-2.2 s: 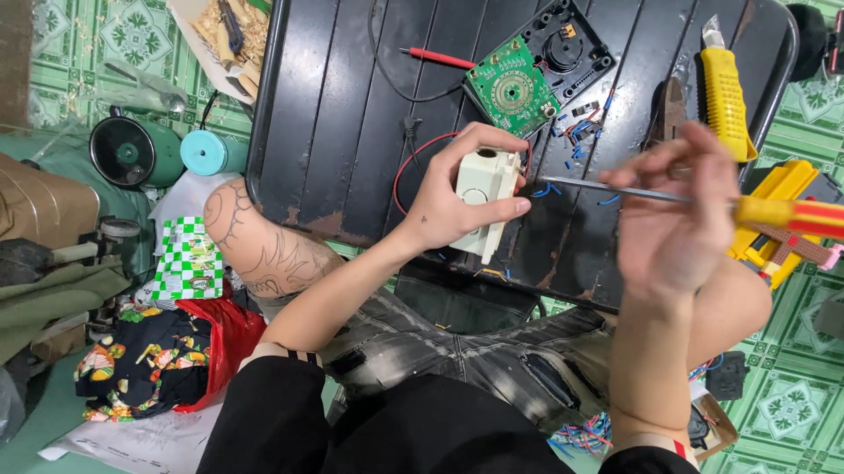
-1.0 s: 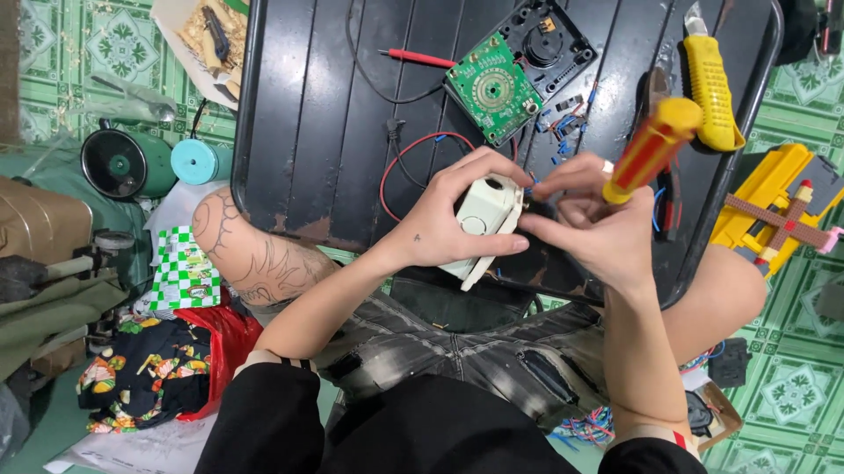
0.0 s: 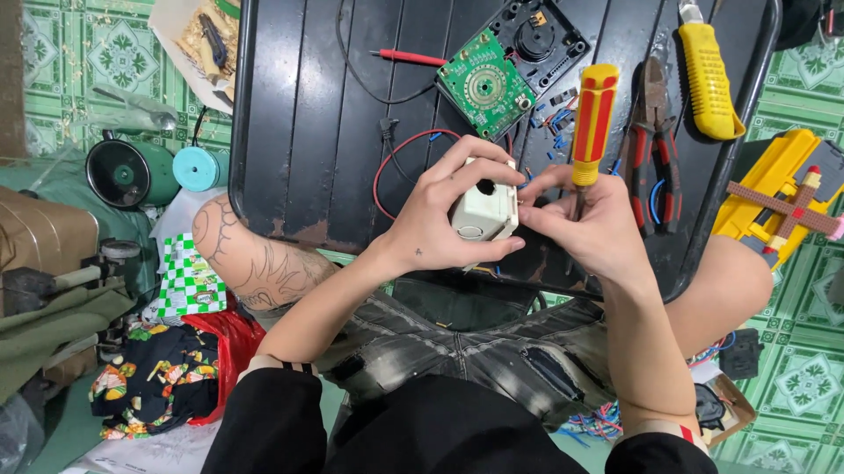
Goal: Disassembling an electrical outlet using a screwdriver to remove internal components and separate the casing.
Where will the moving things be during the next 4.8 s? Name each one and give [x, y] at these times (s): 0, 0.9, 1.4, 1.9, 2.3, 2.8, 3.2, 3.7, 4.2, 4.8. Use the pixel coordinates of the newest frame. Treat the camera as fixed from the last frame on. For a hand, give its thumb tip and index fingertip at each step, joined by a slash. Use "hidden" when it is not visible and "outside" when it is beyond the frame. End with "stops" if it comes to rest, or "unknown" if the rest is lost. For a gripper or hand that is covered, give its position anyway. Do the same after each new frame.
red and yellow screwdriver: [587, 166] [604, 173] [612, 161] [583, 172] [556, 195] [664, 143] [651, 142] [624, 144] [597, 149] [594, 147]
white plastic outlet back box: [481, 208] [482, 211] [421, 181] [405, 186] [445, 189] [425, 169] [395, 185] [395, 129] [389, 128] [414, 133]
outlet faceplate with sockets and blue wires: [510, 211] [510, 217] [460, 185] [445, 195] [495, 185] [565, 157] [577, 170] [549, 171] [542, 176] [544, 176]
left hand: [519, 240]/[522, 184] [521, 241]/[524, 180] [453, 172]/[467, 114] [416, 184]/[460, 138] [454, 207]/[475, 130] [414, 144]/[433, 103] [374, 169]/[411, 129] [374, 92]/[378, 74] [360, 88]/[383, 73] [383, 131]/[397, 76]
right hand: [516, 213]/[520, 191] [517, 214]/[530, 186] [566, 178]/[568, 174] [543, 183]/[562, 202] [495, 230]/[520, 189] [603, 169]/[617, 162] [618, 172]/[620, 168] [590, 175]/[597, 167] [576, 176]/[580, 175] [583, 178]/[578, 171]

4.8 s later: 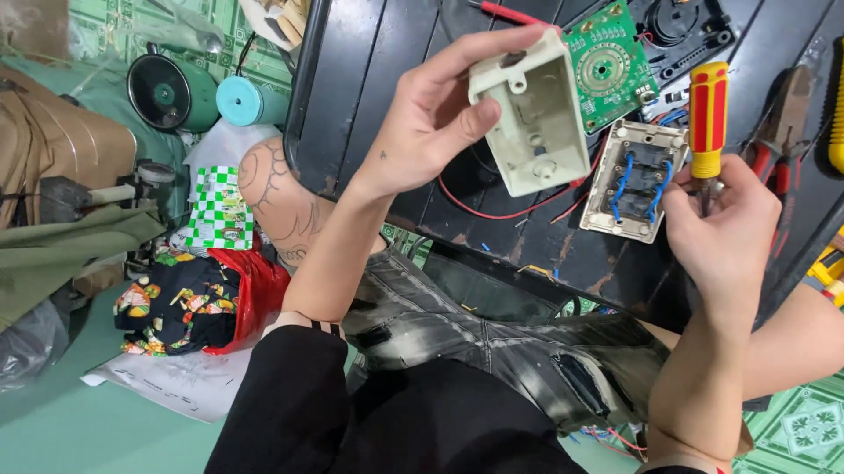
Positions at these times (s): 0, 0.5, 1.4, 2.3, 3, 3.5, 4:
red and yellow screwdriver: [707, 158] [705, 160] [702, 158] [703, 154] [702, 152] [779, 168] [780, 212]
white plastic outlet back box: [533, 115] [540, 136] [456, 120] [516, 106] [475, 107] [505, 105] [492, 104]
outlet faceplate with sockets and blue wires: [634, 180] [638, 183] [634, 181] [635, 177] [635, 176] [683, 172] [641, 199]
left hand: [498, 106]/[529, 41] [476, 107]/[536, 59] [465, 66]/[520, 27] [437, 42]/[563, 32] [455, 57]/[579, 52] [500, 77]/[480, 43] [581, 251]/[588, 147]
right hand: [682, 191]/[678, 181] [681, 188]/[678, 181] [679, 184]/[675, 175] [681, 176]/[680, 169] [683, 179]/[680, 170] [728, 190]/[740, 190] [688, 201]/[735, 224]

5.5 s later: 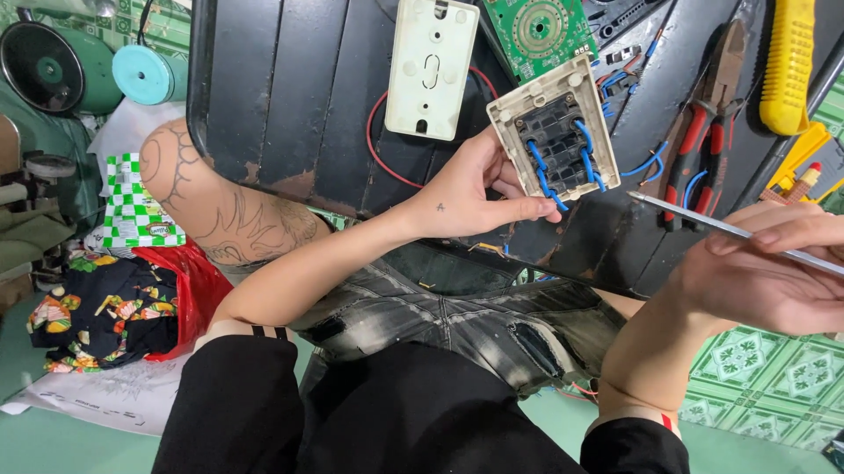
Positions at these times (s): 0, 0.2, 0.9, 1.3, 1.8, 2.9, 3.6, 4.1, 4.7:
red and yellow screwdriver: [791, 254] [793, 253] [790, 249] [786, 247] [782, 227] outside outside outside [734, 310]
outlet faceplate with sockets and blue wires: [555, 138] [556, 139] [553, 132] [554, 130] [554, 135] [568, 145] [547, 160] [531, 151] [534, 118]
left hand: [549, 209]/[554, 119] [550, 216]/[554, 107] [551, 199]/[553, 110] [549, 199]/[551, 102] [545, 186]/[558, 124] [525, 148]/[559, 103] [533, 192]/[571, 104] [535, 221]/[528, 67] [555, 180]/[502, 31]
right hand: outside/[763, 252] outside/[767, 255] outside/[756, 249] outside/[757, 244] outside/[763, 224] outside outside outside [747, 339]/[777, 323]

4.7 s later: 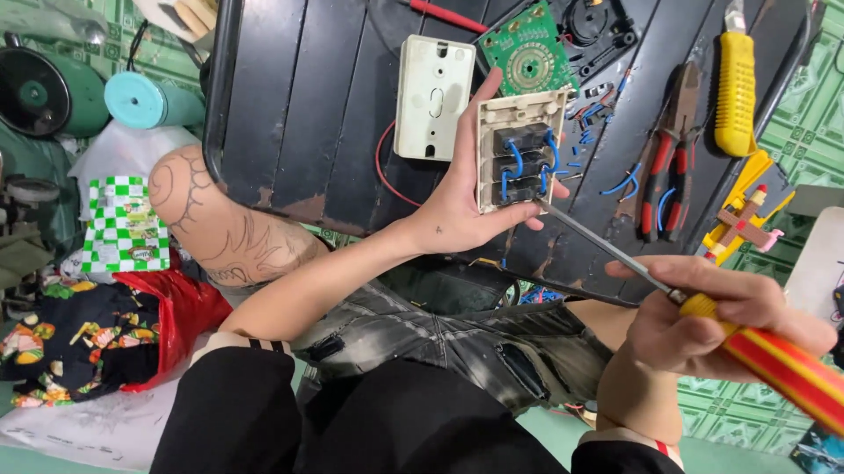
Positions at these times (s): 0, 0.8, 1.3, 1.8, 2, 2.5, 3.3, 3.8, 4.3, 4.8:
red and yellow screwdriver: [699, 309] [651, 308] [660, 292] [679, 266] [660, 290] [669, 290] [685, 283] [687, 265] [677, 252] [685, 244]
outlet faceplate with sockets and blue wires: [522, 150] [515, 150] [510, 148] [504, 148] [509, 156] [510, 158] [512, 158] stops
left hand: [541, 203]/[494, 79] [534, 194]/[490, 83] [530, 193]/[480, 83] [523, 188]/[474, 93] [527, 198]/[476, 93] [532, 210]/[481, 102] [535, 212]/[487, 84] [522, 197]/[502, 91] [522, 192]/[507, 93] [523, 188]/[509, 95]
right hand: [711, 332]/[734, 319] [641, 310]/[662, 308] [643, 283]/[677, 285] [817, 335]/[752, 271] [768, 366]/[737, 319] [788, 383]/[789, 371] [606, 246]/[665, 259] [632, 235]/[677, 223] [606, 221]/[661, 213] [608, 217]/[652, 215]

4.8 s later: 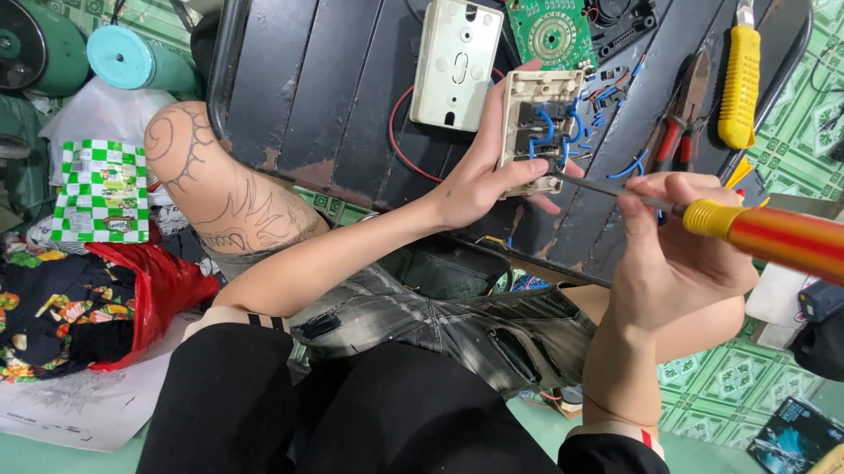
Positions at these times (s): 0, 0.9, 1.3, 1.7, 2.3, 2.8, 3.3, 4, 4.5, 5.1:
red and yellow screwdriver: [707, 217] [704, 204] [725, 206] [736, 219] [653, 227] [605, 193] [608, 181] [628, 160] [726, 208] [720, 258]
outlet faceplate with sockets and blue wires: [541, 132] [542, 132] [542, 125] [539, 125] [541, 129] [541, 132] [541, 125] [527, 108] [528, 113] [539, 120]
left hand: [547, 158]/[537, 64] [548, 161]/[538, 68] [546, 158]/[532, 61] [544, 155]/[529, 61] [525, 154]/[530, 60] [518, 161]/[528, 64] [517, 164]/[526, 67] [510, 141]/[510, 51] [517, 140]/[515, 48] [534, 148]/[526, 59]
right hand: [630, 191]/[677, 187] [629, 186]/[685, 169] [630, 172]/[687, 159] [641, 175]/[699, 143] [585, 174]/[598, 191] [570, 178]/[602, 226] [567, 178]/[577, 194] [592, 158]/[594, 159] [795, 247]/[746, 230] [680, 240]/[677, 236]

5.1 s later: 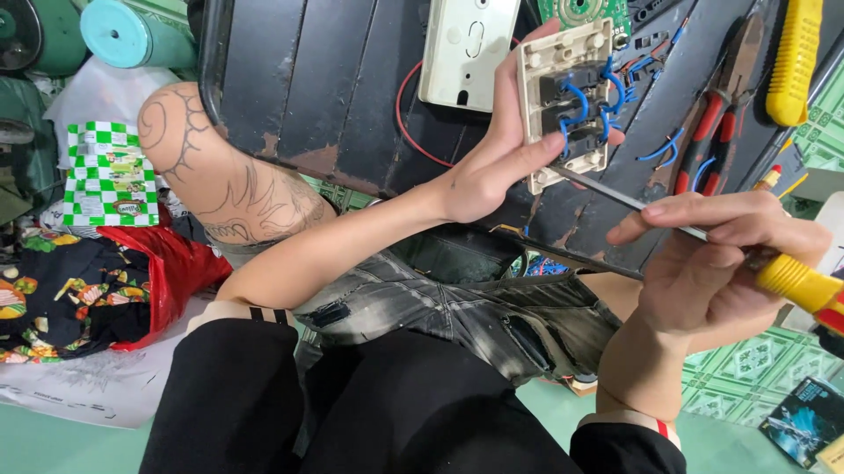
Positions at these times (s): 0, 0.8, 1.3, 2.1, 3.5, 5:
red and yellow screwdriver: [778, 271] [732, 275] [739, 255] [750, 245] [759, 248] [744, 246]
left hand: [560, 136]/[554, 31] [572, 149]/[562, 42] [570, 143]/[564, 44] [564, 139]/[559, 42] [563, 148]/[564, 49] [564, 140]/[552, 44]
right hand: [732, 250]/[725, 242] [648, 217]/[630, 221] [652, 202]/[747, 216] [668, 202]/[760, 197] [657, 216]/[699, 189] [647, 200]/[752, 168]

